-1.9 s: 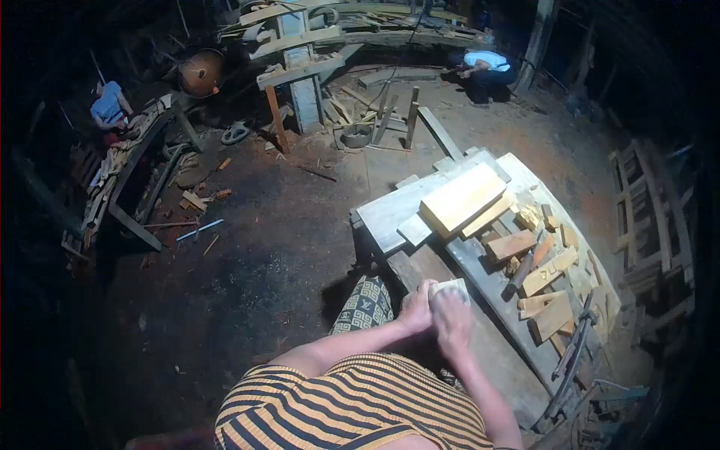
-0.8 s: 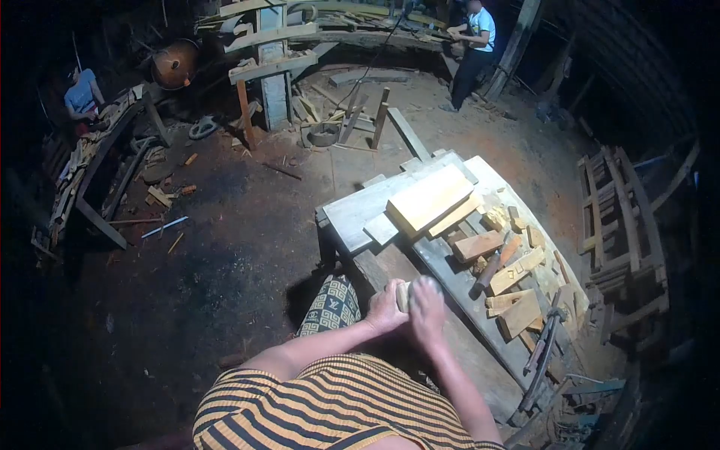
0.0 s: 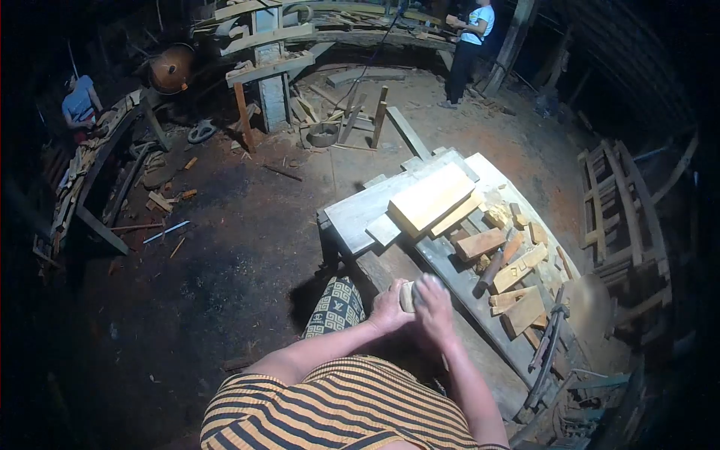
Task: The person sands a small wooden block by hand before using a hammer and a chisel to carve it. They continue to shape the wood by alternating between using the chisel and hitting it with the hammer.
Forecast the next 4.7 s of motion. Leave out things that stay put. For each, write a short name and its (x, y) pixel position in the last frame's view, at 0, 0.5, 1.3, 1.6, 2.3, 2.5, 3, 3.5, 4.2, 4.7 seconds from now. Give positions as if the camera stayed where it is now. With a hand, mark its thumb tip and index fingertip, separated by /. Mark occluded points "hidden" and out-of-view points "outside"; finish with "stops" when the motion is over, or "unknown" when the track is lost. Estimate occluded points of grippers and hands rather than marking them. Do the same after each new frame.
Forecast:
round sandpaper disc: (424, 287) (427, 308) (427, 278) (427, 291) (419, 274) (420, 303) (431, 305) (424, 294) (424, 302) (433, 306)
right hand: (417, 303)/(419, 283) (419, 325)/(419, 309) (420, 290)/(422, 274) (420, 308)/(419, 290) (406, 293)/(405, 274) (407, 329)/(405, 309) (421, 323)/(422, 303) (415, 314)/(416, 293) (414, 321)/(416, 300) (422, 322)/(423, 303)

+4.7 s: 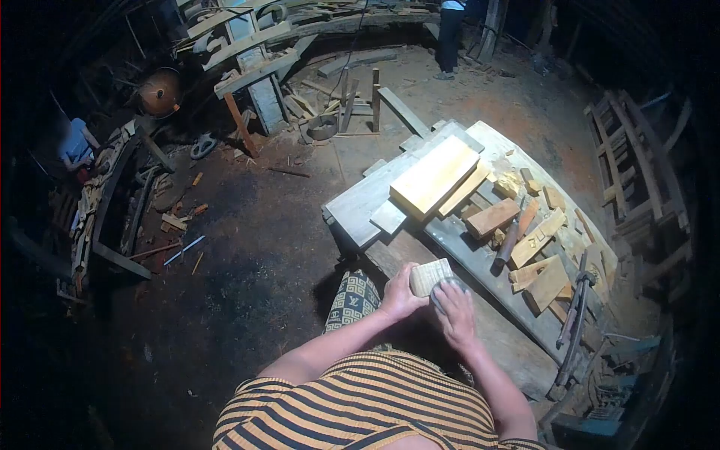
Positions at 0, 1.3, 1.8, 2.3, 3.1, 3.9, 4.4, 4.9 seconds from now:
small pale wooden block: (431, 277) (421, 280) (432, 266) (438, 260) (429, 271) (431, 268) (429, 270) (416, 276)
round sandpaper disc: (448, 291) (443, 268) (457, 273) (427, 276) (452, 260) (457, 259) (454, 256) (433, 271)
left hand: (428, 297)/(415, 265) (430, 296)/(417, 267) (430, 271)/(417, 265) (422, 275)/(421, 262) (427, 287)/(419, 265) stops
right hand: (438, 310)/(437, 290) (431, 283)/(432, 262) (459, 281)/(459, 264) (415, 296)/(415, 273) (446, 269)/(448, 252) (452, 263)/(451, 248) (448, 267)/(447, 252) (434, 286)/(427, 265)

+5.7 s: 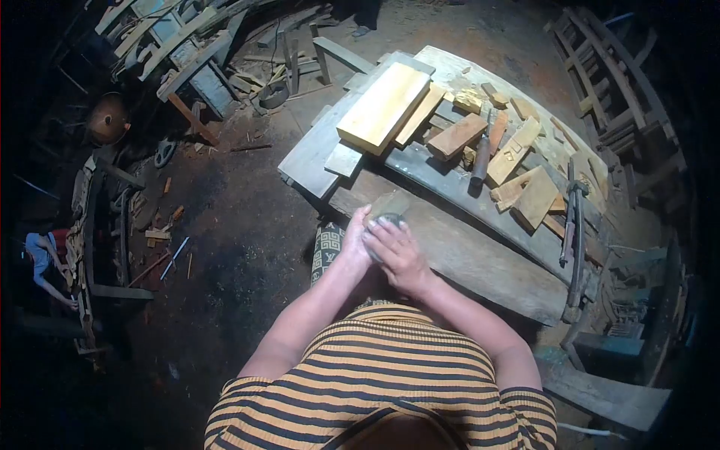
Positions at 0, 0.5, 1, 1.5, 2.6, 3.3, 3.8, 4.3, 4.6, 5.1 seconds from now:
small pale wooden block: (389, 207) (392, 197) (385, 213) (447, 217) hidden hidden hidden hidden hidden (550, 149)
round sandpaper disc: (385, 232) (385, 215) (418, 198) (460, 248) (545, 152) (525, 106) (519, 109) (523, 108) (531, 80) (420, 208)
angular orange wooden block: (524, 108) (524, 108) (524, 108) (524, 108) (524, 108) hidden hidden (525, 95) (532, 63) (393, 193)
left hand: (368, 198)/(386, 204) (364, 201)/(380, 208) (366, 206)/(379, 211) (447, 223)/(445, 207) (437, 222)/(439, 201) (436, 218)/(438, 197) (436, 215)/(436, 196) (434, 215)/(435, 196) (432, 217)/(433, 197) (370, 181)/(396, 175)
right hand: (385, 254)/(369, 235) (385, 235)/(372, 216) (409, 215)/(406, 193) (478, 225)/(460, 220) (554, 138)/(551, 140) (528, 93)/(528, 97) (525, 102)/(534, 106) (524, 99)/(532, 100) (535, 67)/(534, 70) (417, 189)/(412, 190)

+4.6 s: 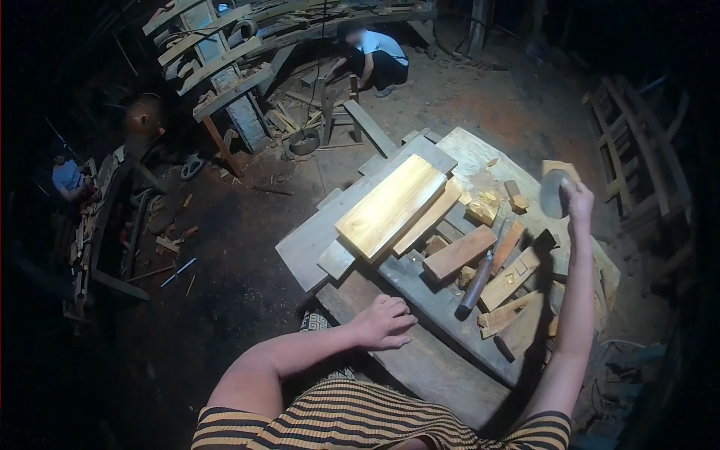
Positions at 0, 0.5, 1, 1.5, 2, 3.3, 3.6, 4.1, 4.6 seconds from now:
round sandpaper disc: (555, 195) (393, 333) (364, 337) (387, 318) (357, 334) (385, 314) (363, 339) (375, 333) (381, 312)
angular orange wooden block: (560, 173) (366, 317) (358, 327) (364, 331) (376, 320) (362, 328) (375, 319) (365, 322) (360, 327)
left hand: (407, 339)/(414, 319) (348, 302)/(379, 295) (340, 312)/(362, 307) (343, 316)/(370, 317) stops
right hand: (563, 180)/(561, 182) (393, 317)/(391, 313) (374, 356)/(360, 341) (385, 326)/(387, 312) (345, 345)/(343, 332) (365, 325)/(367, 310) (353, 353)/(352, 336) (361, 350)/(362, 332) (365, 324)/(367, 310)

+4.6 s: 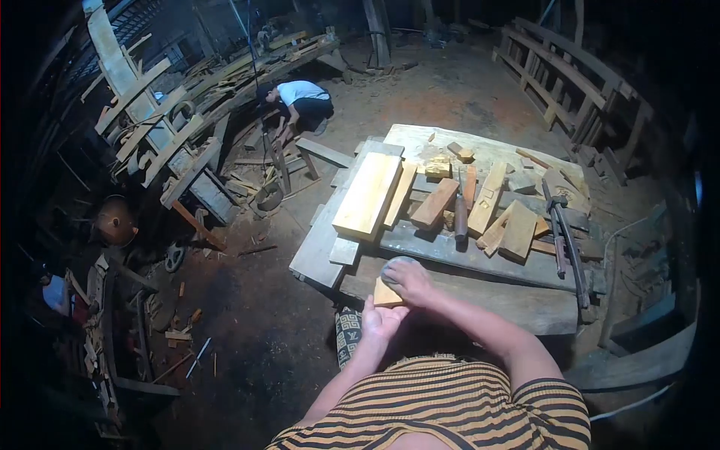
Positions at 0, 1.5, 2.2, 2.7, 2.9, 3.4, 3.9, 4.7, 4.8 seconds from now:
round sandpaper disc: (397, 270) (437, 269) (409, 282) (416, 283) (416, 283) (422, 285) (416, 286) (411, 280) (408, 297)
angular orange wooden block: (387, 292) (405, 288) (398, 293) (403, 291) (406, 294) (408, 297) (405, 299) (401, 298) (399, 292)
left hand: (368, 294)/(389, 283) (413, 317)/(409, 291) (396, 300)/(384, 292) (409, 296)/(391, 293) (415, 295)/(407, 294) (408, 298)/(407, 297) (408, 300)/(405, 293) (416, 309)/(405, 293) (413, 310)/(402, 293)
right hand: (389, 285)/(386, 275) (438, 277)/(433, 265) (413, 292)/(408, 281) (417, 295)/(412, 282) (420, 294)/(414, 282) (423, 292)/(417, 280) (420, 298)/(415, 283) (411, 293)/(405, 282) (412, 313)/(405, 302)

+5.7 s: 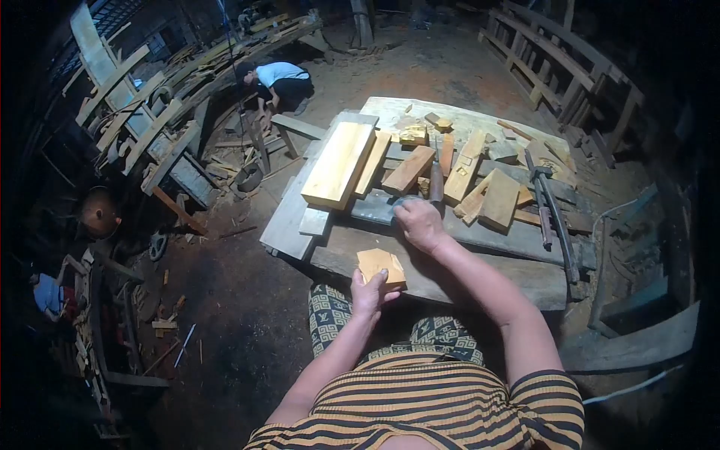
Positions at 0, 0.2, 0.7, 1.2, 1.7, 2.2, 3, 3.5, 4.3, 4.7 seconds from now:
angular orange wooden block: (381, 269) (380, 268) (368, 270) (370, 267) (374, 267) (377, 263) (406, 254) (386, 259) (369, 255) (371, 254)
long-handled claw hammer: (560, 231) (560, 231) (560, 231) (560, 231) (560, 231) (560, 231) (560, 231) (562, 232) (530, 196) (410, 256)
left hand: (385, 271)/(375, 264) (383, 269)/(376, 265) (364, 271)/(373, 270) (371, 272)/(379, 272) (373, 270)/(381, 276) (375, 268)/(385, 278) (394, 253)/(402, 250) (368, 251)/(373, 241) (374, 276)/(351, 244) (375, 279)/(354, 242)
right hand: (404, 223)/(398, 216) (393, 225)/(397, 220) (383, 275)/(382, 257) (381, 281)/(381, 277) (388, 295)/(386, 281) (384, 295)/(388, 281) (510, 217)/(515, 194) (564, 244)/(569, 238) (514, 237)/(520, 196) (423, 304)/(424, 260)

